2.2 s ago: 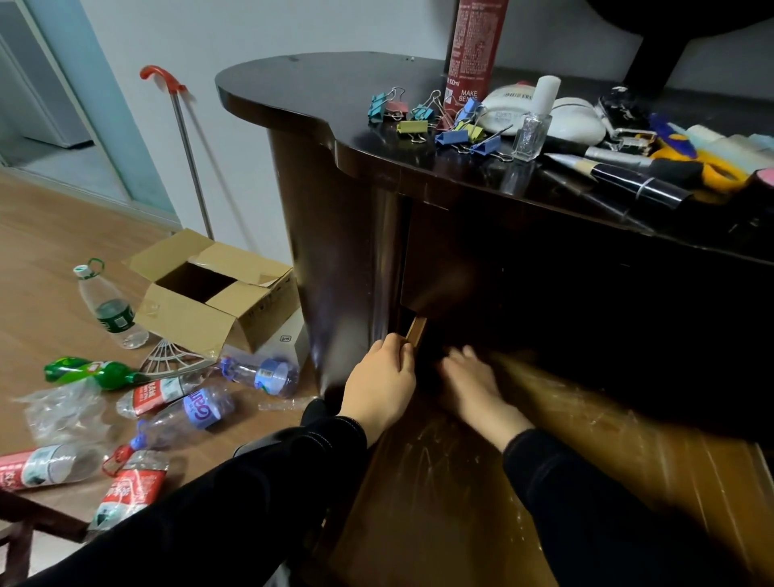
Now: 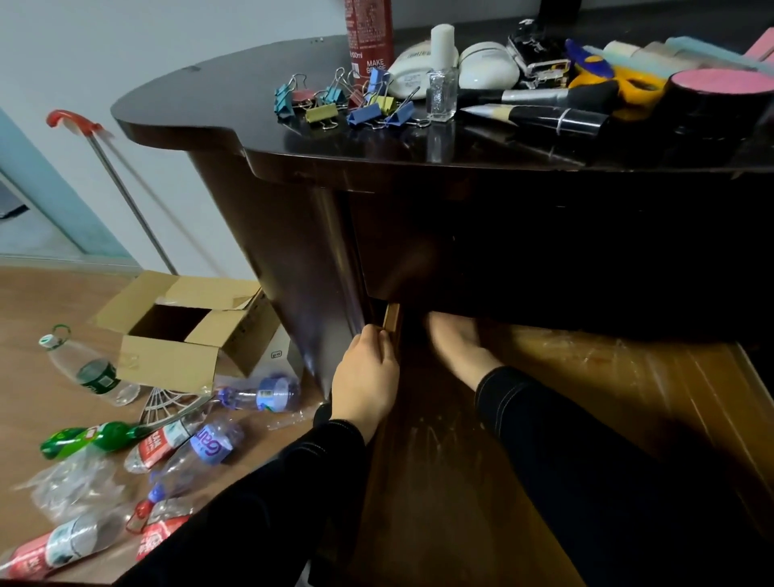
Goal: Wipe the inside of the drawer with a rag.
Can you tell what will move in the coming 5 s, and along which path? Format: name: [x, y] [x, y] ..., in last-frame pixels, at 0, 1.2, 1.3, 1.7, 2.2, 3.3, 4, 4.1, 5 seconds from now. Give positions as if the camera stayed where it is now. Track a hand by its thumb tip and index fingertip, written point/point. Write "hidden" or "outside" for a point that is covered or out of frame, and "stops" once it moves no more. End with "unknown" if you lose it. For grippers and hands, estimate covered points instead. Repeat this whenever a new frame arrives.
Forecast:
purple rag: [420, 333] [401, 463] [406, 425] [408, 419] [421, 384] [413, 426] [402, 520] [405, 470] [413, 491]
right hand: [432, 324]/[429, 321] [429, 463]/[402, 445] [425, 427]/[407, 409] [430, 426]/[411, 413] [430, 380]/[413, 364] [435, 443]/[410, 415] [428, 513]/[384, 499] [431, 475]/[390, 452] [431, 485]/[400, 482]

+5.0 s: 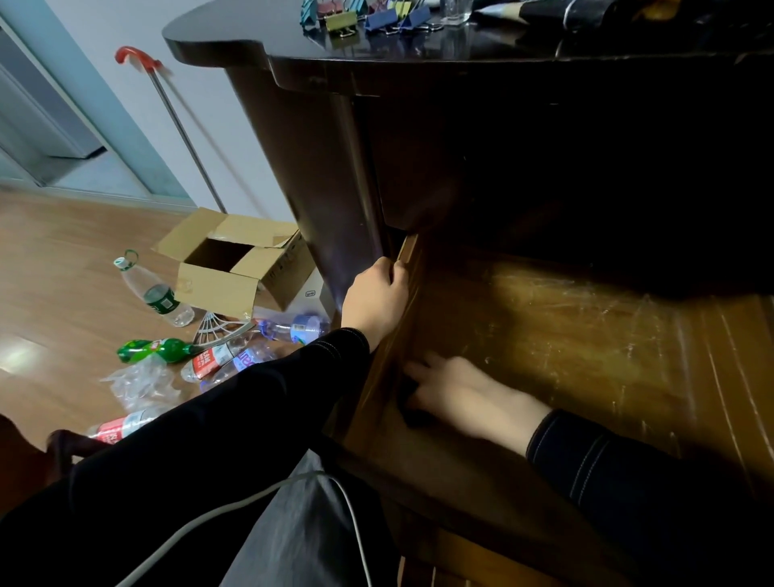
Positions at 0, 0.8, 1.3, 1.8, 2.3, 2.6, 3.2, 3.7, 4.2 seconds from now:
purple rag: [412, 405] [410, 449] [392, 439] [435, 348] [446, 315] [439, 337] [439, 319] [424, 393] [465, 296]
right hand: [428, 402]/[402, 398] [427, 438]/[404, 437] [405, 433]/[382, 434] [456, 351]/[425, 330] [461, 320]/[439, 292] [455, 343]/[428, 318] [452, 322]/[438, 303] [453, 396]/[409, 380] [478, 291]/[466, 269]

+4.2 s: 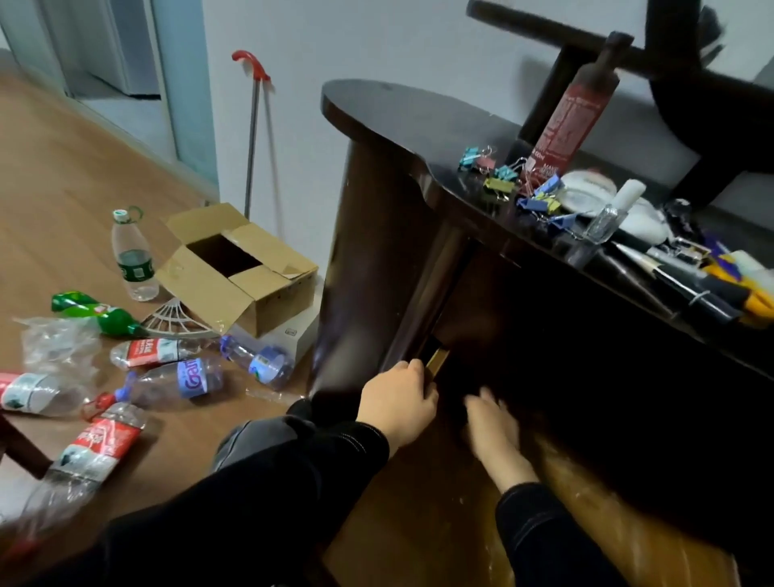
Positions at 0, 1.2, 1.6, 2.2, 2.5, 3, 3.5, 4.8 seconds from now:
purple rag: [457, 418] [444, 473] [457, 448] [440, 461] [416, 526] [433, 463] [427, 511] [450, 446]
right hand: [472, 419]/[467, 392] [464, 495]/[439, 451] [477, 460]/[458, 428] [456, 480]/[436, 436] [432, 531]/[395, 507] [448, 474]/[421, 437] [444, 525]/[406, 490] [466, 463]/[446, 427]

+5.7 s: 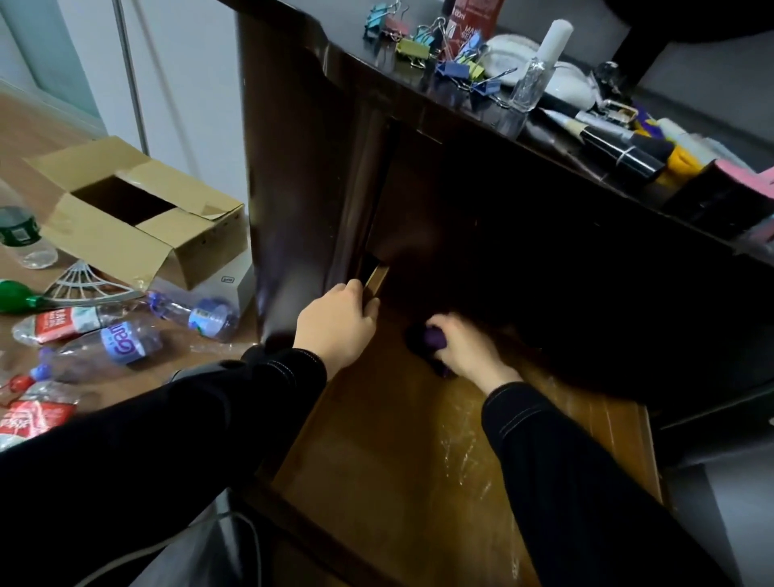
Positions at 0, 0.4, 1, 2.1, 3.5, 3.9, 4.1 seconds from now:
purple rag: [429, 344] [413, 393] [441, 324] [448, 329] [407, 436] [437, 329] [435, 348]
right hand: [439, 351]/[429, 320] [430, 397]/[414, 380] [443, 323]/[447, 320] [464, 338]/[458, 324] [427, 431]/[399, 417] [448, 336]/[439, 322] [447, 355]/[434, 334]

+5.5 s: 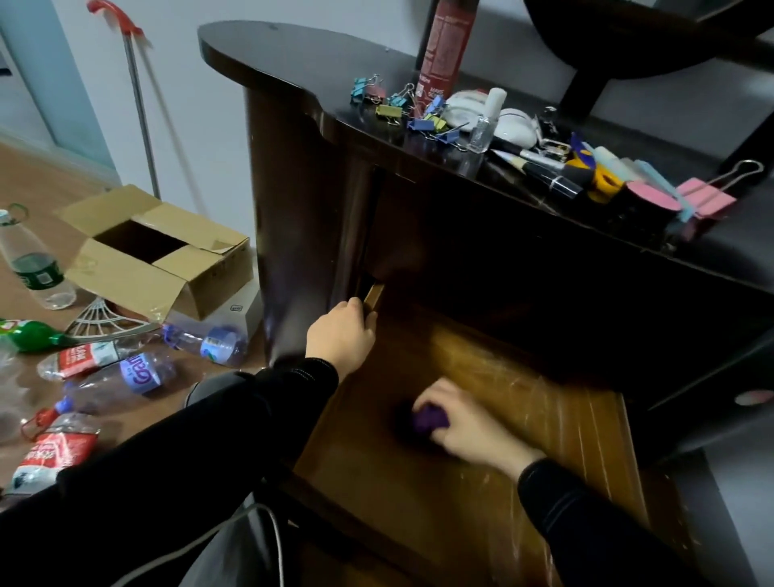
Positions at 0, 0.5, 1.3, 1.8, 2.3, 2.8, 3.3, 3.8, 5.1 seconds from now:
purple rag: [428, 420] [430, 377] [427, 434] [437, 485] [407, 483] [419, 465] [418, 513] [469, 361] [467, 345]
right hand: [435, 432]/[415, 415] [441, 386]/[425, 366] [437, 444]/[423, 432] [434, 498]/[420, 474] [435, 479]/[393, 469] [422, 476]/[401, 459] [452, 501]/[403, 505] [467, 370]/[462, 349] [475, 351]/[475, 350]

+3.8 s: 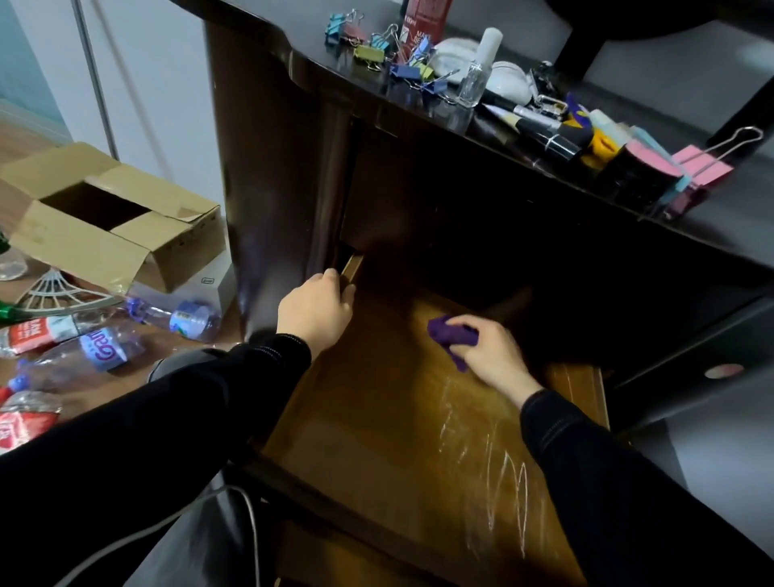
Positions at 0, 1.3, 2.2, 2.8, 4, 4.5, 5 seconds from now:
purple rag: [451, 336] [449, 321] [454, 334] [426, 445] [435, 466] [447, 364] [457, 464]
left hand: [351, 281]/[336, 290] [351, 281]/[336, 287] [351, 283]/[335, 291] [353, 282]/[337, 289] [352, 281]/[335, 291] [351, 282]/[334, 288] [365, 324]/[365, 296]
right hand: [449, 347]/[444, 325] [457, 326]/[457, 326] [458, 339]/[454, 335] [443, 453]/[423, 435] [452, 468]/[432, 455] [449, 372]/[442, 357] [459, 472]/[441, 449]

